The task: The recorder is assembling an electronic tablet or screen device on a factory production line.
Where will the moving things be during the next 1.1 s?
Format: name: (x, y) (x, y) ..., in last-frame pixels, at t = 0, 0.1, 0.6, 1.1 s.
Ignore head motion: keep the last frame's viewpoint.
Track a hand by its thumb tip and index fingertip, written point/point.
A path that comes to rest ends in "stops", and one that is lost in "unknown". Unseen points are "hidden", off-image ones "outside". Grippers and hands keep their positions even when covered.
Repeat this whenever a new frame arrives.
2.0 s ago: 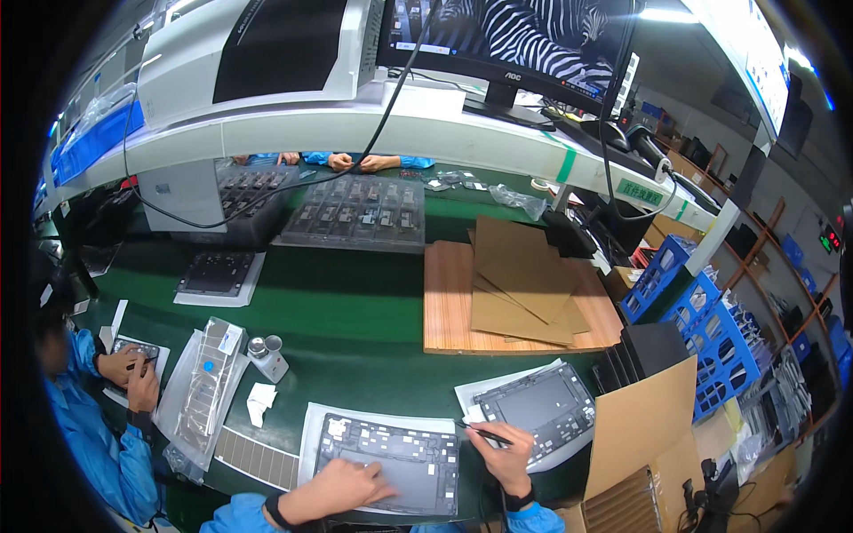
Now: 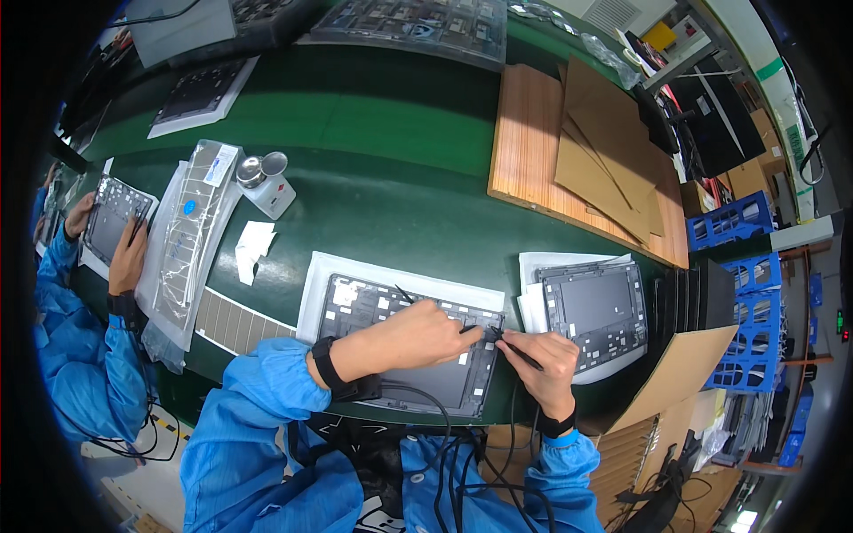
left hand: (459, 347)/(462, 333) (459, 348)/(467, 330) (460, 349)/(467, 332) (463, 346)/(480, 324)

